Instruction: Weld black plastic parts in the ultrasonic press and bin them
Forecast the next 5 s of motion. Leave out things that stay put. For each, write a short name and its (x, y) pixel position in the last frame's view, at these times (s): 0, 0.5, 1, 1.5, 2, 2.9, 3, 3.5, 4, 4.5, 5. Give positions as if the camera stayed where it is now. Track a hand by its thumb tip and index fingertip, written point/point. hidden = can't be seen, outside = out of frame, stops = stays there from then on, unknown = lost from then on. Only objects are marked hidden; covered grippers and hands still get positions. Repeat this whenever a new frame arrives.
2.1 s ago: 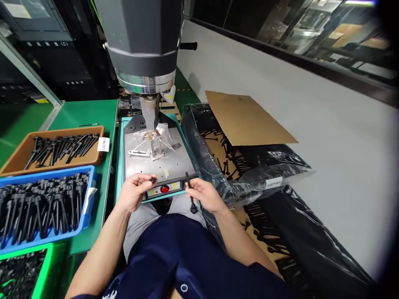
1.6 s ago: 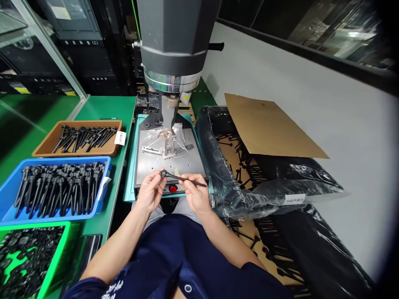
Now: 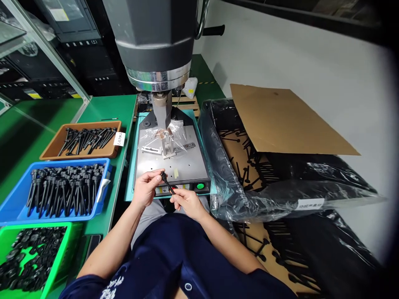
black plastic rod with round head: (169, 185) (171, 185) (184, 178) (170, 167) (165, 144) stops
left hand: (161, 177)/(159, 175) (168, 181)/(165, 174) (160, 158)/(157, 156) (161, 144)/(153, 135) (162, 141)/(152, 131) (160, 140)/(150, 132) (161, 141)/(151, 132) (163, 142)/(152, 134) (161, 144)/(153, 138) (143, 190)/(132, 181) (142, 191)/(133, 182)
right hand: (173, 195)/(169, 198) (174, 195)/(171, 192) (180, 159)/(180, 161) (170, 150)/(166, 146) (167, 137)/(167, 132) (171, 132)/(168, 129) (175, 131)/(172, 127) (173, 144)/(171, 141) (184, 164)/(180, 163) (202, 186)/(208, 173) (201, 187)/(208, 174)

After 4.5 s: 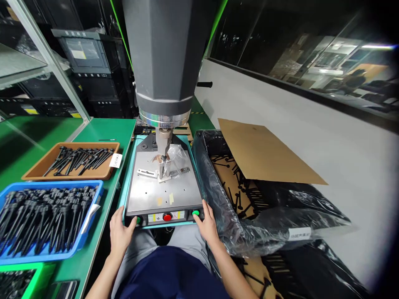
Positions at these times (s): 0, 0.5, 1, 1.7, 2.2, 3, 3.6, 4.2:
black plastic rod with round head: (163, 165) (163, 165) (163, 165) (163, 165) (166, 168) (167, 180) (171, 197) (116, 209)
left hand: (135, 216)/(124, 206) (134, 218)/(125, 206) (156, 193)/(155, 187) (169, 170)/(165, 170) (166, 169)/(161, 164) (157, 165)/(153, 158) (151, 185)/(148, 185) (122, 217)/(120, 210)
right hand: (197, 213)/(203, 199) (196, 214)/(203, 200) (196, 214)/(202, 201) (173, 186)/(174, 185) (168, 165)/(168, 162) (166, 165)/(166, 165) (166, 204)/(168, 193) (148, 202)/(150, 186)

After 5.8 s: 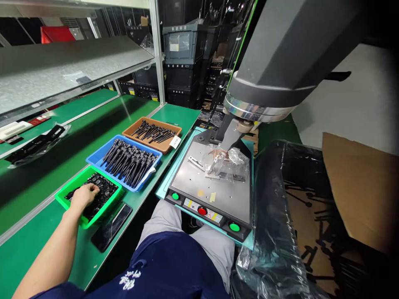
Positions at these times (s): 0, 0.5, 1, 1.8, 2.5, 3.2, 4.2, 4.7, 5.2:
black plastic rod with round head: hidden hidden outside (199, 201) (203, 202) (209, 188) (224, 159) (222, 157) (219, 157)
small black plastic cap: hidden (136, 175) (189, 184) (200, 197) (204, 199) hidden hidden hidden hidden
clear plastic film sheet: (229, 164) (229, 164) (229, 164) (229, 164) (229, 164) (229, 161) (220, 160) (218, 159) (217, 158)
left hand: (100, 190)/(97, 193) (138, 178)/(137, 171) (189, 189)/(190, 181) (198, 200)/(201, 194) (204, 199)/(205, 195) (214, 160)/(210, 155) (210, 155)/(202, 144) (209, 150)/(202, 141) (208, 152)/(201, 143)

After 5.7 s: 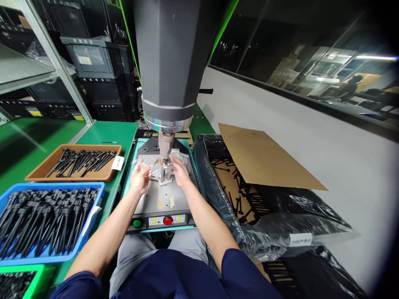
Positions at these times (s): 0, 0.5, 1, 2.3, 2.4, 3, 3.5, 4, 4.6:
black plastic rod with round head: (164, 168) (164, 168) (164, 168) (164, 168) (164, 168) (165, 168) (166, 168) (169, 166) (177, 196)
left hand: (150, 167)/(143, 160) (151, 168)/(145, 162) (137, 193)/(130, 188) (152, 189)/(149, 183) (155, 184)/(153, 180) (163, 175)/(161, 176) (162, 173)/(162, 169) (161, 171)/(157, 162) (154, 193)/(154, 194)
right hand: (173, 163)/(172, 157) (174, 174)/(174, 172) (196, 196)/(195, 190) (196, 217)/(203, 203) (198, 214)/(203, 203) (165, 181)/(164, 178) (169, 166)/(170, 161) (166, 163)/(166, 160) (171, 201)/(176, 194)

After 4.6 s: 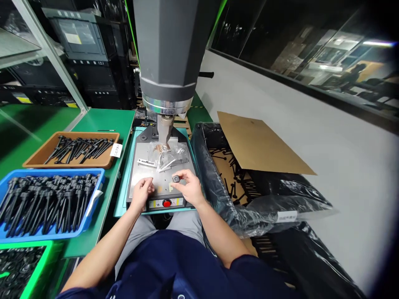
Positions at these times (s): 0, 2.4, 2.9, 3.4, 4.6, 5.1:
black plastic rod with round head: hidden hidden hidden hidden (173, 198) (175, 180)
small black plastic cap: hidden hidden (54, 226) (150, 195) (169, 195) hidden
left hand: (154, 177)/(154, 178) (17, 278)/(4, 287) (56, 230)/(54, 223) (149, 201)/(147, 197) (167, 201)/(168, 193) (153, 182)/(151, 172)

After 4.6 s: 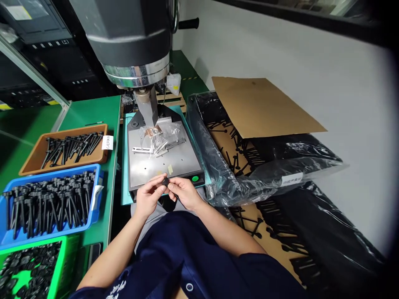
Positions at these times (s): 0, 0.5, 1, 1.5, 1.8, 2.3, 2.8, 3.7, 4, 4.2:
black plastic rod with round head: (167, 184) (169, 164) (168, 150) (169, 147) (169, 145) (158, 138) (154, 138) (153, 140) stops
left hand: (164, 186)/(164, 179) (147, 170)/(144, 160) (153, 149)/(148, 143) (164, 147)/(151, 135) (163, 148)/(152, 136) (160, 148)/(149, 136) (157, 146)/(146, 134) (159, 149)/(149, 137) stops
right hand: (167, 184)/(164, 185) (166, 160)/(165, 158) (163, 145)/(162, 142) unknown

